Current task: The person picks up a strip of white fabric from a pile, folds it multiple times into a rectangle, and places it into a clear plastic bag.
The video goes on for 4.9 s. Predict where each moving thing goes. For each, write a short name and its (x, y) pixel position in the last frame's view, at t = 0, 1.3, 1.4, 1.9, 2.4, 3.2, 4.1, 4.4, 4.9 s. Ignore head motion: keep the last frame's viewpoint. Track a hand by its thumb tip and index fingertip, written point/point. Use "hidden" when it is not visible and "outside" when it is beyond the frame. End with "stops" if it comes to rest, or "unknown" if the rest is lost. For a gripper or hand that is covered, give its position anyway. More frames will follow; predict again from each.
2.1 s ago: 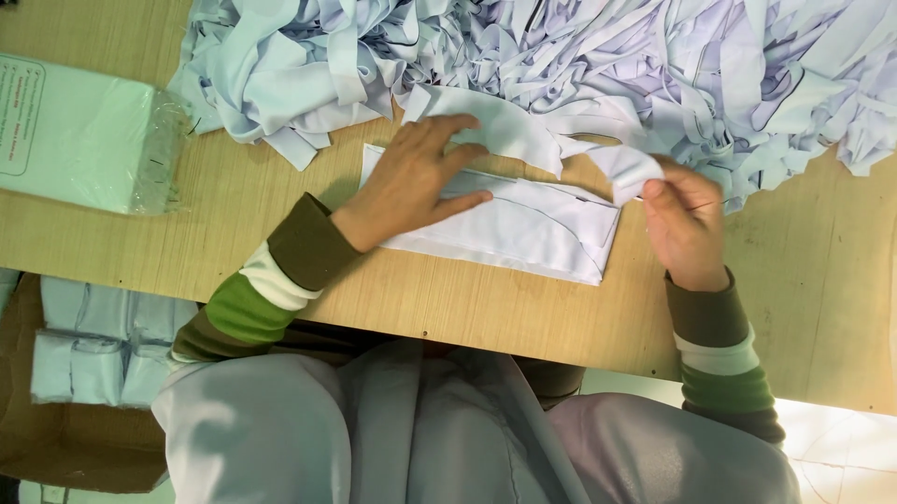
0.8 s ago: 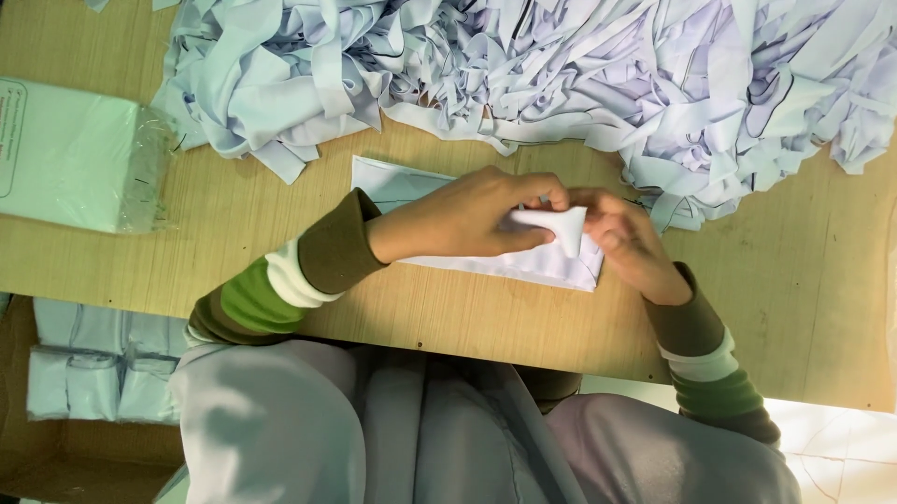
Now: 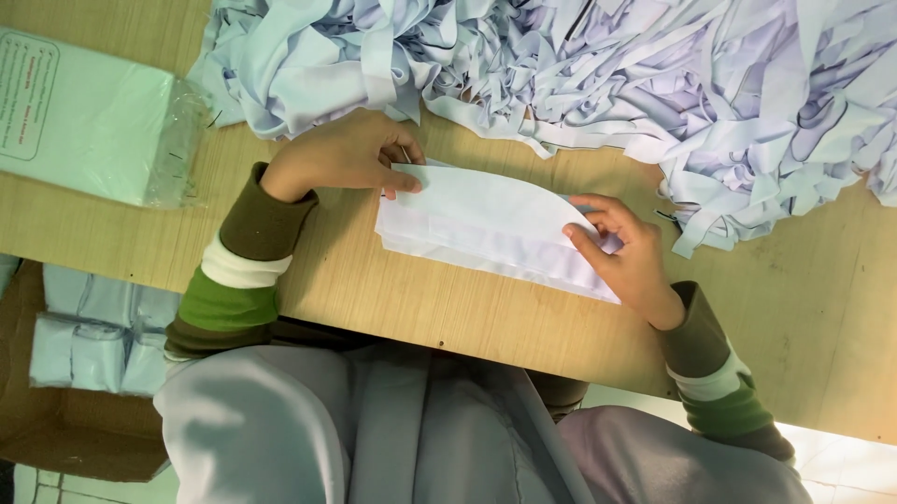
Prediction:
folded white fabric: (498, 258) (498, 258) (498, 258) (491, 246) (460, 252) (476, 254) (527, 247) (527, 240) (503, 231)
curved white fabric strip: (488, 210) (505, 217) (505, 216) (487, 214) (457, 208) hidden hidden hidden hidden
left hand: (415, 185)/(419, 175) (493, 233)/(498, 162) (495, 235)/(498, 160) (415, 171)/(402, 152) (421, 180)/(400, 150) (470, 201)/(461, 191) (504, 203)/(498, 171) (511, 234)/(503, 180) (483, 194)/(449, 200)
right hand: (569, 231)/(575, 201) (534, 256)/(530, 202) (535, 256)/(532, 201) (552, 281)/(538, 235) (468, 247)/(453, 216) (497, 224)/(491, 211) (541, 235)/(534, 219) (507, 245)/(501, 216) (504, 250)/(500, 218)

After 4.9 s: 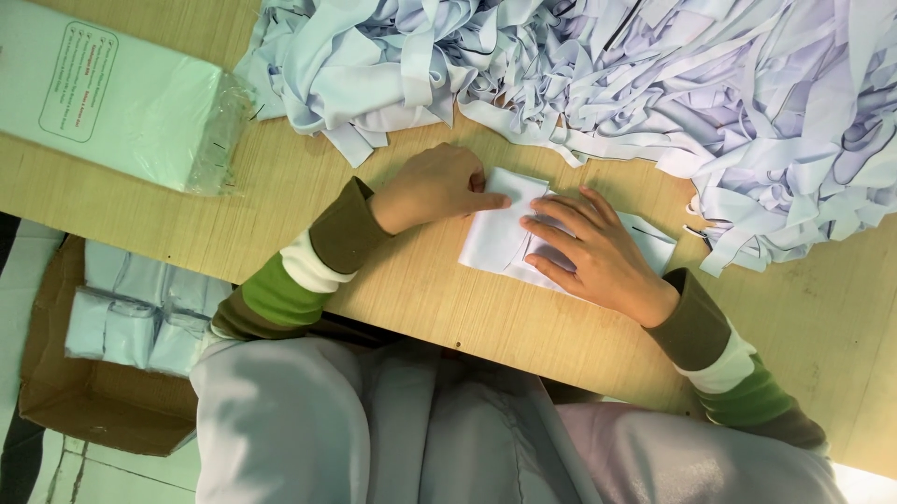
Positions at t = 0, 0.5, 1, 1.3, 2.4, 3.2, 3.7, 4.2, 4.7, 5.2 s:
folded white fabric: (533, 235) (537, 235) (536, 236) (539, 237) (531, 239) (532, 237) (540, 243) (495, 222) (498, 242) (497, 237)
left hand: (510, 199)/(474, 203) (524, 211)/(499, 191) (521, 214)/(499, 188) (529, 211)/(504, 186) (513, 206)/(507, 193) (532, 237)/(470, 224) (525, 239)/(519, 203) (490, 196)/(492, 164) (476, 242)/(481, 218) (488, 239)/(487, 187)
right hand: (527, 256)/(525, 224) (529, 257)/(528, 222) (504, 278)/(506, 235) (498, 281)/(509, 240) (505, 283)/(521, 251) (532, 249)/(532, 234) (544, 238)/(554, 156) (506, 211)/(505, 149) (537, 227)/(522, 211) (516, 249)/(516, 175)

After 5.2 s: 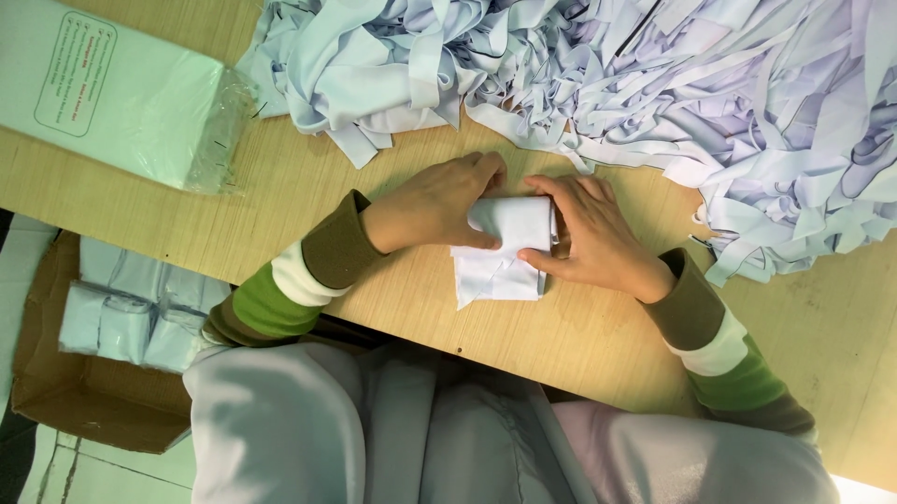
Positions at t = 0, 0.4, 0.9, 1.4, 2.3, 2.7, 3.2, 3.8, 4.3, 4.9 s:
folded white fabric: (505, 245) (520, 228) (513, 229) (504, 230) (520, 218) stops
clear plastic bag: hidden hidden hidden hidden hidden hidden (181, 126) (199, 115) (253, 151) (394, 197)
left hand: (496, 247)/(495, 195) (490, 229)/(508, 193) (489, 265)/(500, 217) (492, 253)/(498, 196) (377, 224)/(356, 167) (239, 184)/(207, 145) (215, 182)/(175, 145) (240, 172)/(185, 124) (251, 176)/(203, 120) (384, 216)/(404, 199)
right hand: (523, 257)/(525, 183) (550, 235)/(550, 217) (565, 232)/(536, 234) (524, 253)/(510, 204) (367, 259)/(347, 222) (255, 173)/(226, 145) (232, 127)/(206, 126) (246, 140)/(244, 144) (325, 204)/(318, 205) (479, 203)/(492, 199)

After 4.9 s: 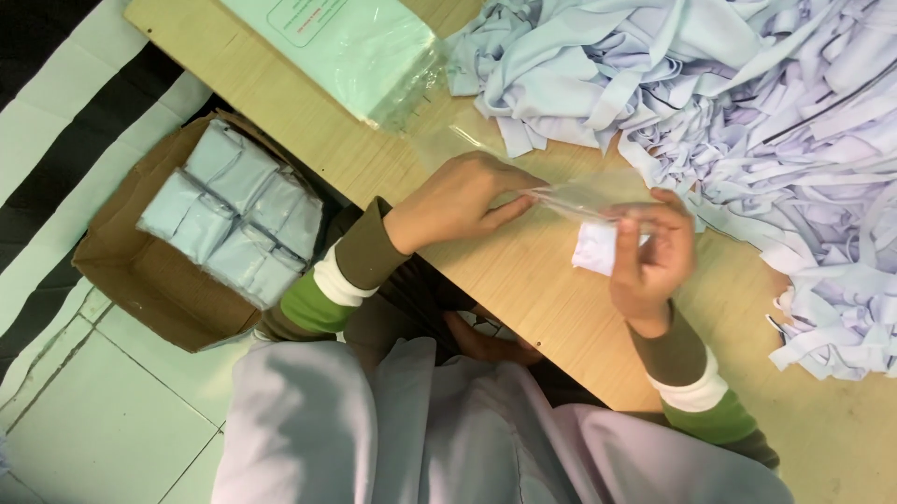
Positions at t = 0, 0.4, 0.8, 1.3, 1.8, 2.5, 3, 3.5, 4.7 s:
folded white fabric: (605, 249) (605, 249) (605, 249) (605, 249) (605, 249) (605, 249) (617, 262) (711, 216) (706, 235)
clear plastic bag: (547, 189) (714, 122) (674, 139) (635, 385) (567, 218) (560, 240) (560, 225) (574, 217) (568, 226)
left hand: (534, 202)/(552, 195) (666, 78)/(698, 78) (602, 78)/(607, 41) (567, 53)/(613, 61) (636, 194)/(647, 182) (633, 208)/(633, 212) (620, 191)/(617, 188) (625, 193)/(615, 187) (628, 219)/(631, 207)
right hand: (625, 218)/(632, 220) (691, 223)/(656, 183) (743, 166)/(729, 168) (720, 288)/(703, 290) (677, 210)/(656, 182) (679, 190)/(643, 206) (610, 282)/(612, 241) (711, 227)/(710, 184) (709, 248)/(706, 236)

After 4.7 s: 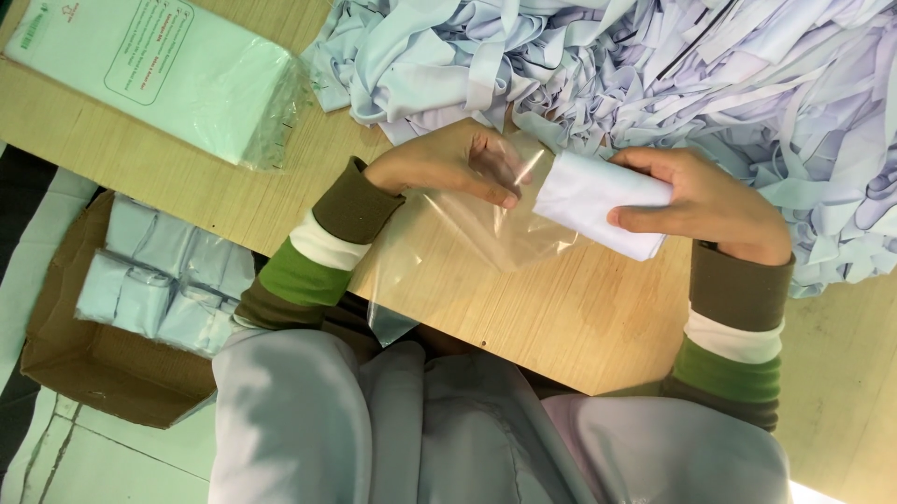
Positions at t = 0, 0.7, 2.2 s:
folded white fabric: (603, 204) (594, 192) (562, 200)
clear plastic bag: (460, 231) (465, 236) (460, 253)
left hand: (517, 209)/(518, 195) (539, 185)/(537, 158) (542, 222)/(543, 184)
right hand: (609, 217)/(608, 202) (595, 217)/(587, 170) (568, 211)/(561, 180)

